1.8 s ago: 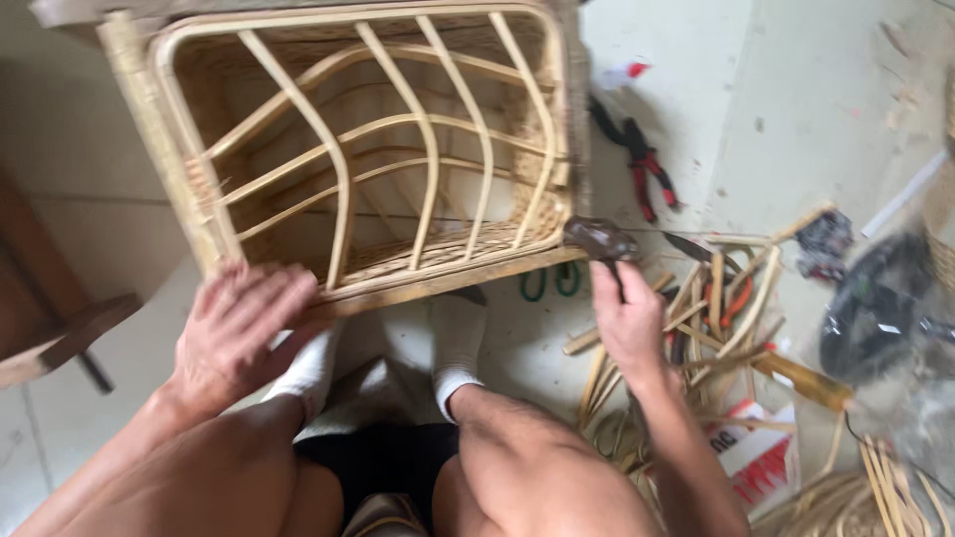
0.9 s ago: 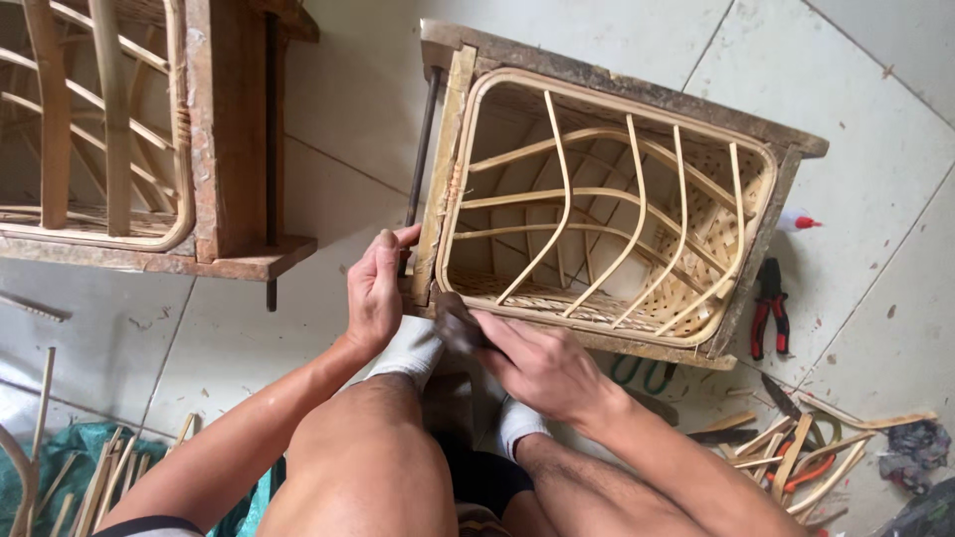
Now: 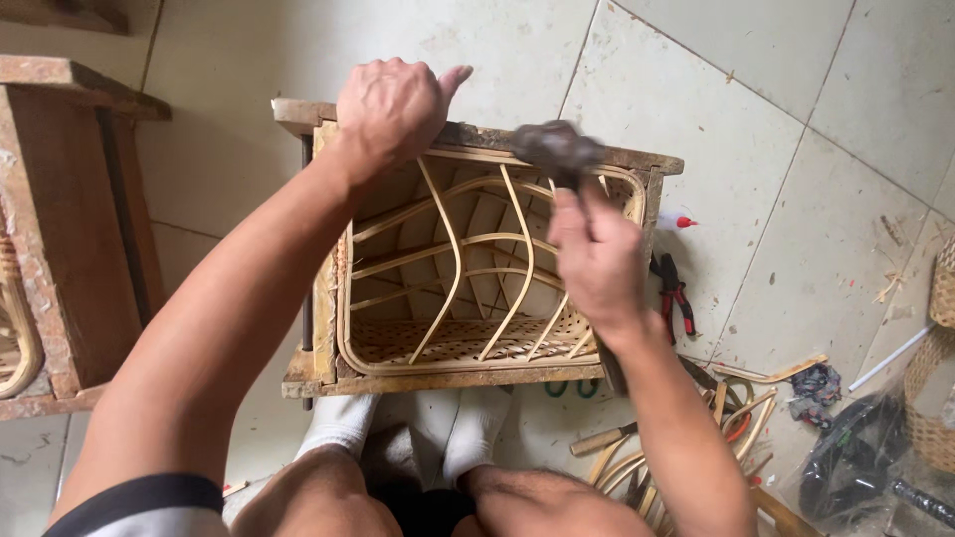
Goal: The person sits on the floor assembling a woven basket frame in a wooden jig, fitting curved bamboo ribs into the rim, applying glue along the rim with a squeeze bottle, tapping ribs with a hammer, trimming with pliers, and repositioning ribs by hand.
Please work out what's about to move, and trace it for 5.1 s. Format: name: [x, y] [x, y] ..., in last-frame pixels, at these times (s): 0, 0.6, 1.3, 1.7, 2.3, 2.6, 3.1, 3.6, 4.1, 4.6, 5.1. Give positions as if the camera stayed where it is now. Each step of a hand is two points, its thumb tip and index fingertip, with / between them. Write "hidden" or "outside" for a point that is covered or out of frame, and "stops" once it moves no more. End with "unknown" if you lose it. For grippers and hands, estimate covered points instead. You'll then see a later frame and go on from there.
dark metal hammer with wooden handle: [579, 224] [654, 228] [676, 240] [692, 320] [685, 352] [684, 396] [654, 436] [583, 424] [555, 425] stops
left hand: [464, 65]/[413, 120] [515, 96]/[457, 141] [509, 113]/[451, 153] [362, 417]/[406, 373] [350, 385]/[397, 365] [357, 385]/[399, 367] [359, 380]/[401, 359] [377, 379]/[391, 331] [322, 245]/[301, 197] [300, 230]/[276, 205] [293, 246]/[265, 216]
right hand: [558, 196]/[542, 182] [631, 198]/[620, 186] [642, 185]/[624, 187] [657, 266]/[639, 265] [645, 287]/[636, 292] [643, 353]/[629, 350] [617, 393]/[609, 394] [562, 418]/[565, 399] [542, 423]/[548, 420] [576, 410]/[581, 402] [669, 197]/[673, 203]

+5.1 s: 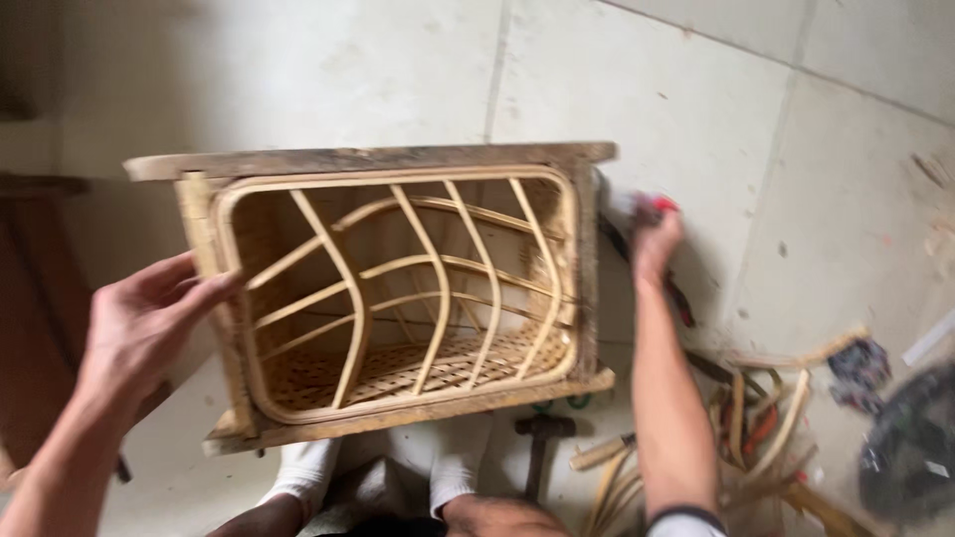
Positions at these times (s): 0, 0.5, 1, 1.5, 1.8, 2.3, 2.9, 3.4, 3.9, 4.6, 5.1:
small white glue bottle with red nozzle: [645, 206] [446, 205] [404, 167] [408, 166] [441, 169] [493, 172] [548, 174] [560, 177] [624, 182] [601, 296] [591, 283]
left hand: [231, 290]/[209, 262] [309, 182]/[263, 122] [306, 182]/[262, 125] [312, 183]/[264, 122] [311, 184]/[259, 124] [300, 185]/[256, 130] [294, 191]/[252, 142] [281, 194]/[242, 151] [260, 203]/[226, 165] [259, 203]/[214, 152] [307, 446]/[306, 394]
right hand: [645, 175]/[651, 181] [443, 235]/[445, 180] [425, 188]/[399, 141] [432, 183]/[406, 141] [463, 185]/[442, 143] [509, 188]/[495, 148] [562, 187]/[552, 151] [577, 186]/[569, 158] [628, 194]/[633, 163] [597, 304]/[593, 297] [592, 281]/[590, 301]

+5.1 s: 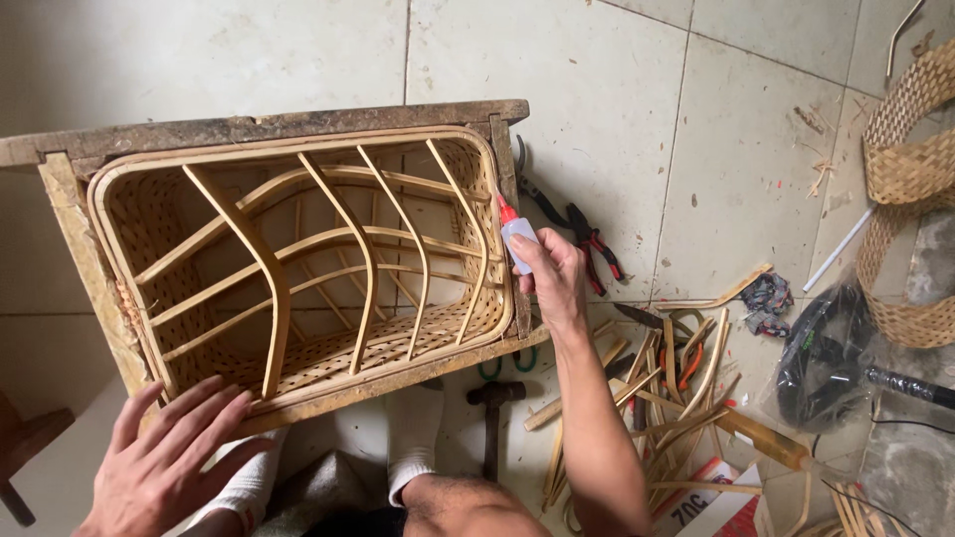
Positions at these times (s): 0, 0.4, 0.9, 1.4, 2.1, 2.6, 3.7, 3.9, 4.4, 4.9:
small white glue bottle with red nozzle: [519, 243] [525, 280] [533, 324] [537, 349] [538, 350] [537, 345] [435, 355] [430, 354] [386, 360] [338, 364]
left hand: [245, 448]/[236, 393] [256, 429]/[251, 377] [250, 426]/[250, 376] [256, 423]/[247, 373] [253, 409]/[220, 350] [182, 382]/[136, 329] [213, 372]/[176, 317] [216, 373]/[180, 317] [222, 383]/[179, 308] [227, 382]/[186, 304]
right hand: [520, 240]/[521, 262] [528, 278]/[523, 292] [531, 323]/[525, 332] [541, 347]/[534, 357] [543, 363]/[544, 328] [545, 361]/[541, 327] [451, 367]/[432, 335] [447, 366]/[428, 333] [401, 375]/[382, 340] [353, 377]/[330, 342]

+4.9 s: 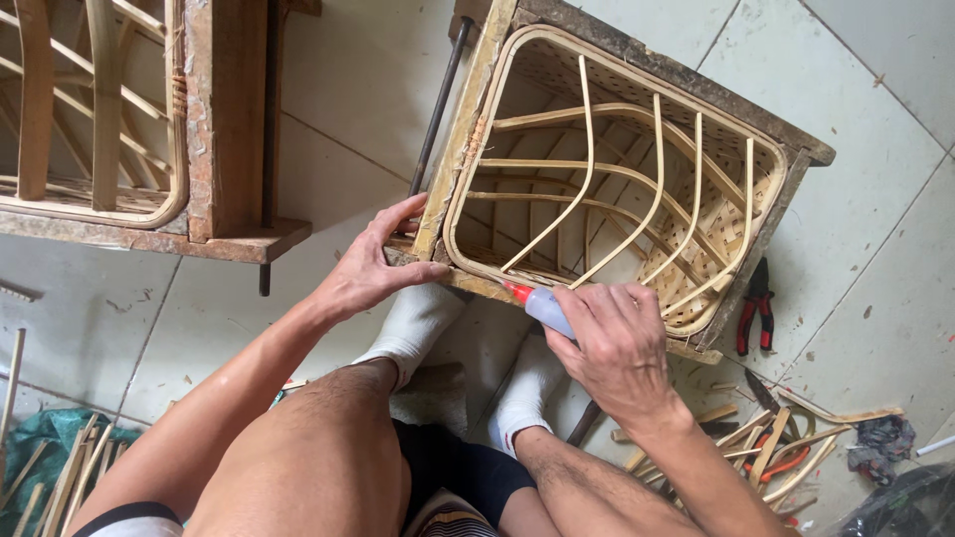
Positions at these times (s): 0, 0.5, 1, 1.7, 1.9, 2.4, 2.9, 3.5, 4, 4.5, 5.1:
small white glue bottle with red nozzle: [548, 309] [533, 301] [553, 211] [485, 169] [494, 144] [514, 105] [551, 42] [542, 25] [641, 16] [636, 85] [692, 115]
left hand: [440, 277]/[423, 195] [444, 276]/[424, 197] [434, 234]/[430, 197] [441, 233]/[432, 198] [441, 233]/[432, 198] [441, 234]/[432, 197] [440, 237]/[432, 199] [439, 242]/[431, 202] [434, 242]/[428, 204] [431, 239]/[422, 205] [426, 241]/[417, 205]
right hand: [549, 326]/[558, 287] [534, 321]/[545, 282] [575, 221]/[560, 182] [499, 160]/[487, 138] [506, 115]/[499, 96] [537, 86]/[516, 68] [574, 12]/[558, 6] outside [646, 26]/outside [642, 108]/[656, 57] [695, 139]/[715, 91]

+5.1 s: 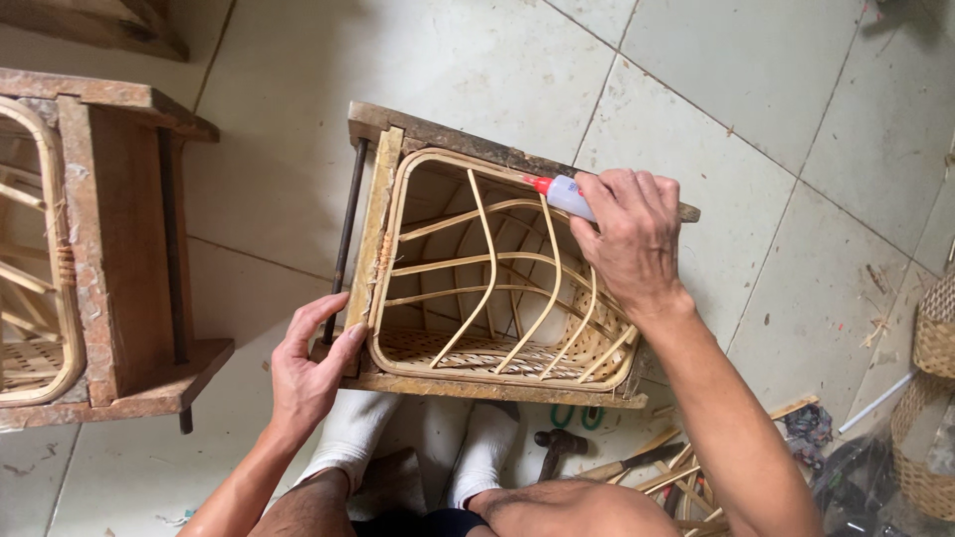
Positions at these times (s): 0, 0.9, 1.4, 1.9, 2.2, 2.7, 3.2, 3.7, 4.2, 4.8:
small white glue bottle with red nozzle: [569, 195] [600, 208] [649, 228] [647, 226] [674, 239] [679, 237] [644, 323] [637, 306] [627, 348] [628, 386]
left hand: [356, 332]/[344, 299] [343, 333]/[332, 302] [329, 334]/[320, 303] [322, 333]/[311, 298] [316, 330]/[306, 297] [312, 327]/[300, 294] [303, 322]/[293, 294] [303, 320]/[291, 292] [302, 314]/[292, 290] [307, 313]/[297, 291]
right hand: [576, 212]/[581, 177] [606, 221]/[612, 195] [650, 236]/[663, 212] [658, 234]/[665, 216] [681, 250]/[693, 228] [686, 248]/[694, 231] [646, 331]/[632, 320] [645, 306]/[623, 312] [636, 351]/[614, 353] [636, 386]/[616, 388]

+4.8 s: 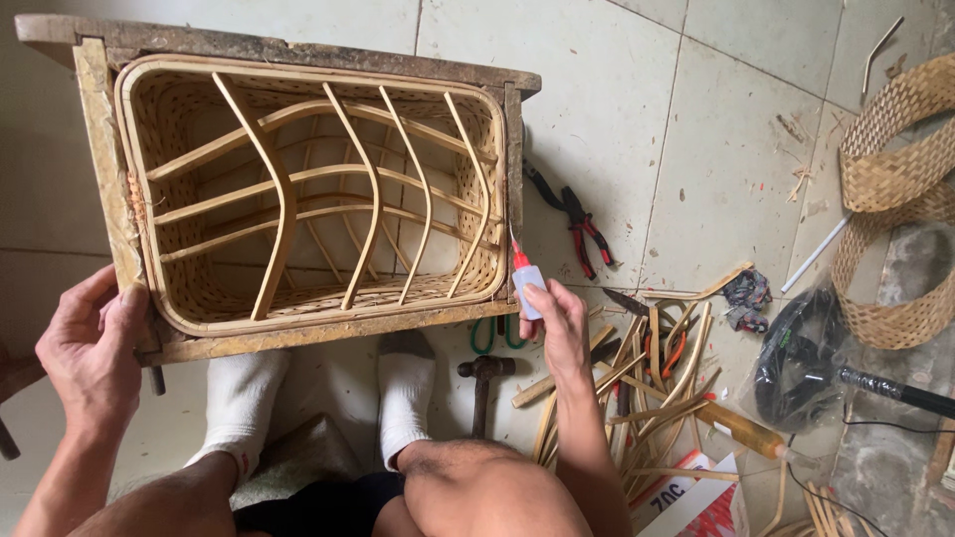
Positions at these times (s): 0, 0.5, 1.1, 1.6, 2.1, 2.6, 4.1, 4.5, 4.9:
small white glue bottle with red nozzle: [530, 289] [525, 308] [537, 321] [537, 308] [502, 309] [464, 307] [347, 309] [332, 307] [271, 213]
left hand: [135, 294]/[123, 274] [137, 291]/[124, 269] [214, 364]/[123, 296] [217, 365]/[133, 291] [227, 355]/[141, 283] [215, 336]/[160, 278] [224, 322]/[185, 263] [220, 322]/[185, 261] [192, 290]/[184, 254]
right hand: [534, 286]/[521, 295] [531, 306]/[518, 318] [539, 335]/[545, 299] [548, 325]/[543, 290] [517, 323]/[506, 290] [480, 318]/[464, 286] [364, 325]/[345, 293] [352, 318]/[329, 287] [292, 203]/[254, 177]

